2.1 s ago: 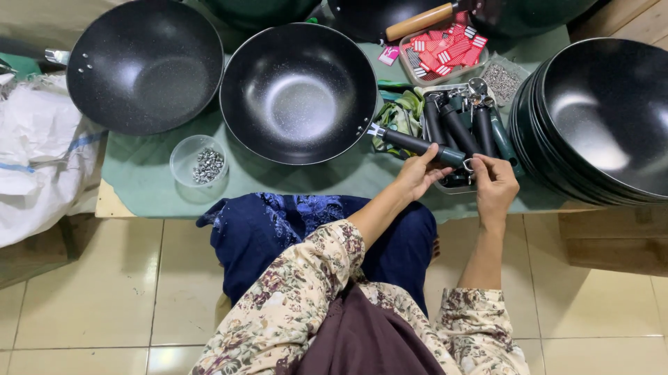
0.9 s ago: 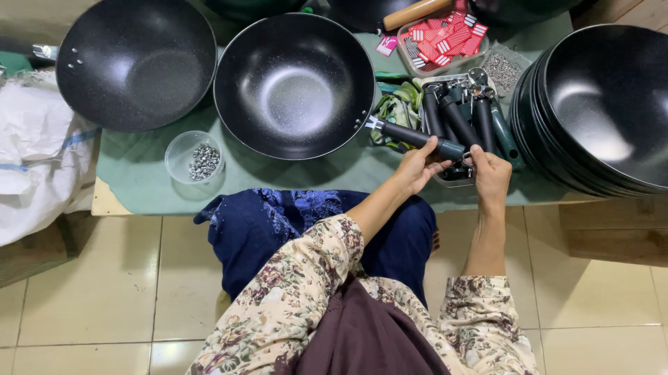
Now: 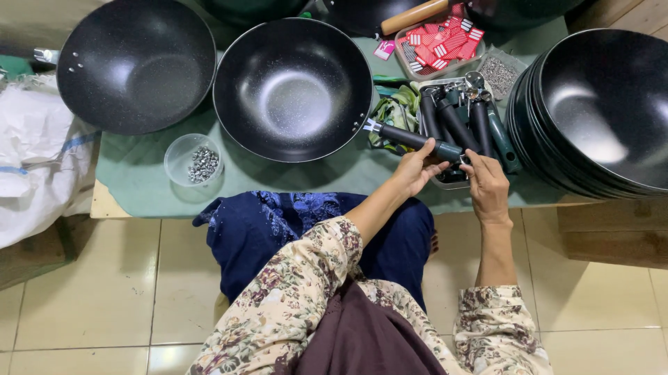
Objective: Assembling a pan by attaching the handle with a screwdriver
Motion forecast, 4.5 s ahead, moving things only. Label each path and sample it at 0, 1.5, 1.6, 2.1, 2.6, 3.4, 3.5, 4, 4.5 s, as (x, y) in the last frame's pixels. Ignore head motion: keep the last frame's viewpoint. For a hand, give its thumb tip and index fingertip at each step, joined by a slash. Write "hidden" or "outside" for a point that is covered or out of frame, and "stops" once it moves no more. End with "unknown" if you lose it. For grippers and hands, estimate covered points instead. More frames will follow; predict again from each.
right hand: (462, 163)/(467, 148) (462, 158)/(462, 152) (467, 153)/(463, 151) (460, 161)/(464, 150) (463, 150)/(458, 161) (464, 146)/(458, 160) (465, 145)/(459, 159) (460, 163)/(468, 148) (459, 161)/(460, 152)

